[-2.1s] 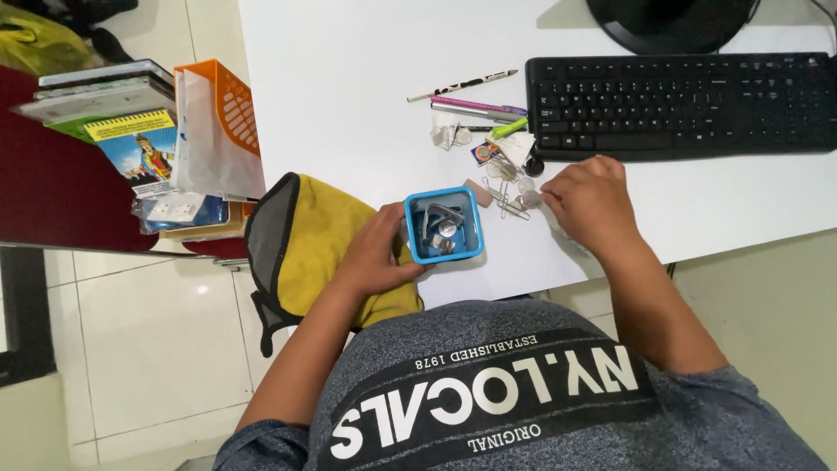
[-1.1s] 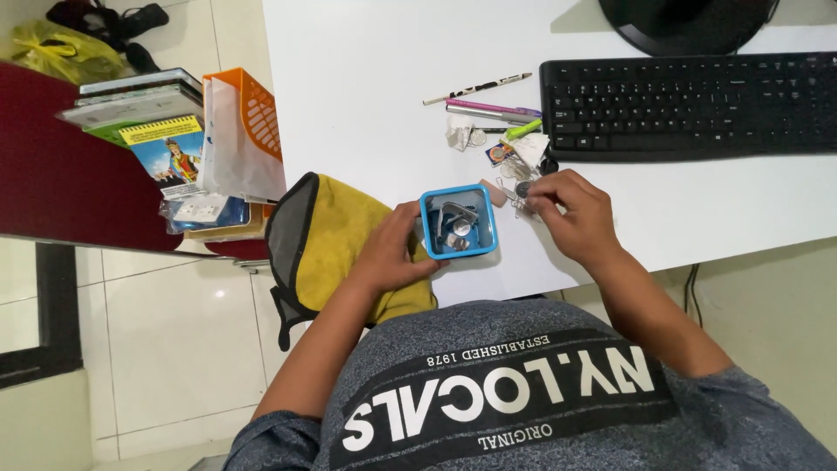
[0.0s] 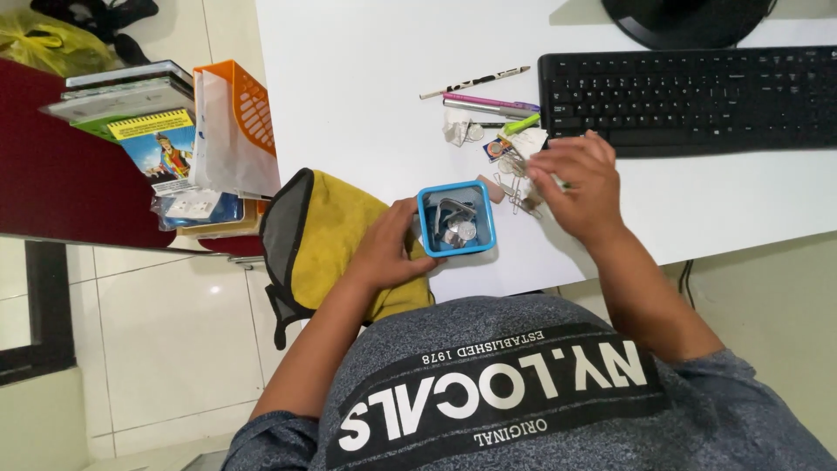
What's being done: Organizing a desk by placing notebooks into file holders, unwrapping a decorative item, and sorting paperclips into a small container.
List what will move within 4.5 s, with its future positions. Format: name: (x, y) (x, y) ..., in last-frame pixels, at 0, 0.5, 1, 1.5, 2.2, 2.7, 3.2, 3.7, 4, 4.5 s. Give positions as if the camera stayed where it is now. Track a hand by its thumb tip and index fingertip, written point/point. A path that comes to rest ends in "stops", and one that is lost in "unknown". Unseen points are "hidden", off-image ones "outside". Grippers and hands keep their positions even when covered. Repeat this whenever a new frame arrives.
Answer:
silver coin: (530, 203) (529, 202) (530, 204) (525, 198) (504, 215) (464, 226) hidden hidden hidden hidden
right hand: (531, 171)/(528, 166) (538, 210)/(530, 198) (537, 210)/(535, 202) (534, 205)/(530, 185) (516, 221)/(508, 215) (477, 247)/(467, 230) (469, 228)/(459, 230) (553, 196)/(554, 191) (541, 203)/(549, 192) (545, 203)/(546, 190)

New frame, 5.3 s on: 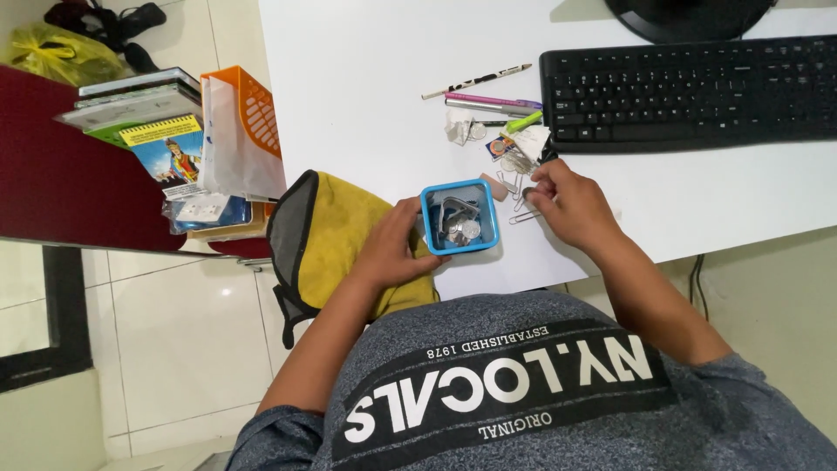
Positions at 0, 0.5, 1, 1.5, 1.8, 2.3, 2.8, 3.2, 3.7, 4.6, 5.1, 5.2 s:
silver coin: (528, 194) (498, 203) (456, 237) hidden hidden hidden hidden hidden hidden hidden hidden hidden
silver coin: hidden hidden hidden hidden hidden (539, 178) (541, 183) (538, 190) (513, 182) (450, 216) hidden hidden
right hand: (538, 200)/(538, 183) (536, 207)/(506, 202) (465, 278)/(460, 242) (452, 259)/(463, 248) (487, 203)/(480, 198) (546, 179)/(551, 176) (546, 191)/(549, 180) (544, 195)/(549, 186) (530, 180)/(518, 182) (452, 234)/(454, 212) (495, 141)/(497, 133) (494, 139)/(493, 132)

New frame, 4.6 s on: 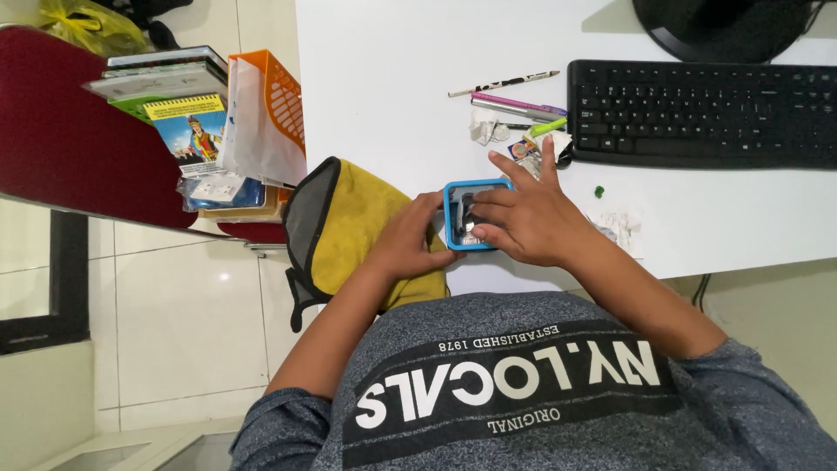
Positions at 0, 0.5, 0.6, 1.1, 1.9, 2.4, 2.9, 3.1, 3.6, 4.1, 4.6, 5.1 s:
silver coin: (500, 132) (500, 132) (500, 132) (500, 130) (515, 159) (481, 201) hidden hidden hidden hidden hidden hidden
right hand: (472, 231)/(474, 210) (519, 144)/(521, 136) (518, 142)/(516, 135) (507, 137)/(507, 128) (522, 163)/(516, 162) (508, 243)/(480, 203) (474, 259)/(470, 216) (477, 259)/(473, 220) (564, 165)/(559, 161) (540, 178)/(549, 173) (555, 179)/(565, 173) (551, 183)/(549, 168)

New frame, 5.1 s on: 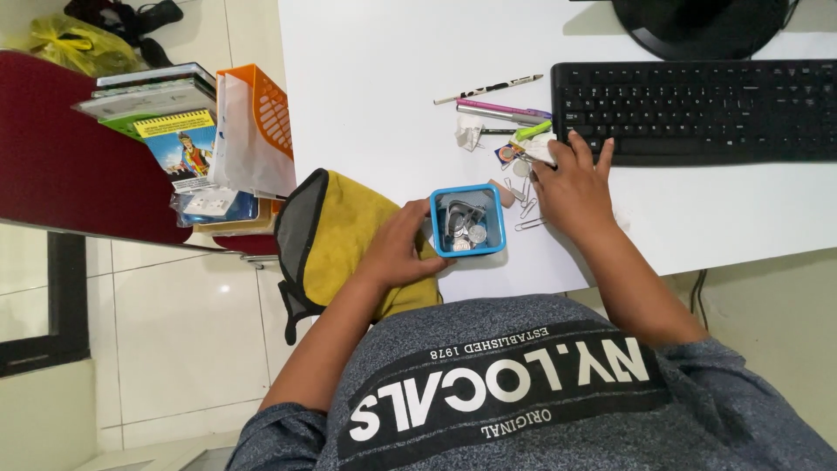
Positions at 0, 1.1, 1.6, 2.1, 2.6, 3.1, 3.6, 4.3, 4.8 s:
silver coin: (535, 174) (531, 174) (471, 212) hidden hidden hidden hidden hidden hidden
silver coin: (521, 169) (521, 169) (521, 169) (521, 169) (520, 168) (519, 168) (519, 177) (522, 180) (484, 204)
right hand: (539, 184)/(536, 170) (534, 176)/(540, 167) (494, 222)/(472, 218) (471, 249)/(462, 234) (517, 172)/(515, 166) (527, 173)/(524, 169) (521, 184)/(520, 170) (522, 184)/(524, 180) (498, 222)/(483, 219)

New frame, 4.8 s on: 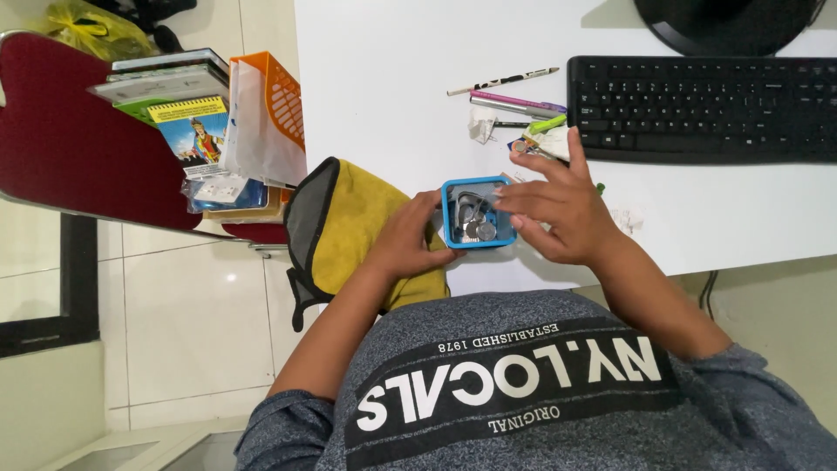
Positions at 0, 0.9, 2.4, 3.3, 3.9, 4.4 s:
right hand: (512, 214)/(496, 211) (513, 207)/(501, 212) (501, 215)/(495, 207) (502, 225)/(488, 227) (608, 210)/(636, 185) (617, 225)/(632, 198)

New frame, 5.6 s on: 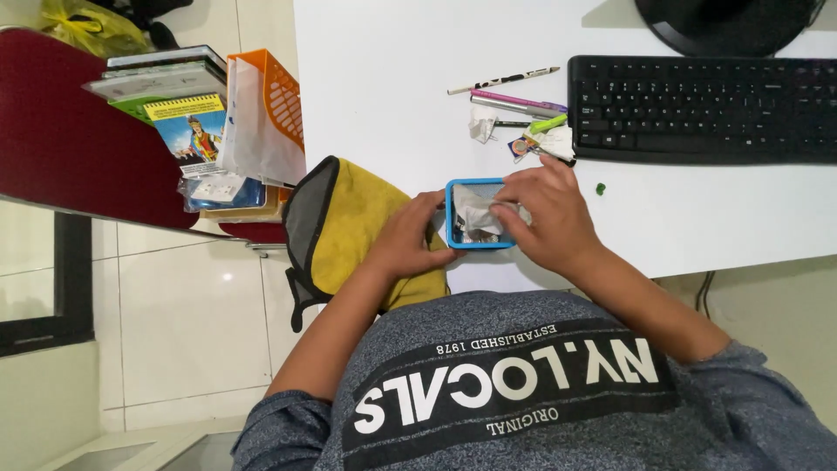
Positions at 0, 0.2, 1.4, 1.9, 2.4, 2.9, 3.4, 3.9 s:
crumpled white paper scrap: (483, 126) (483, 126) (478, 131) (487, 134) (519, 138) (486, 207) (468, 215) (469, 221)
right hand: (495, 206)/(500, 200) (487, 224)/(488, 217) (477, 147)/(474, 115) (494, 145)/(501, 138) (542, 146)/(539, 129) (513, 195)/(503, 179) (485, 225)/(482, 220) (486, 222)/(483, 220)

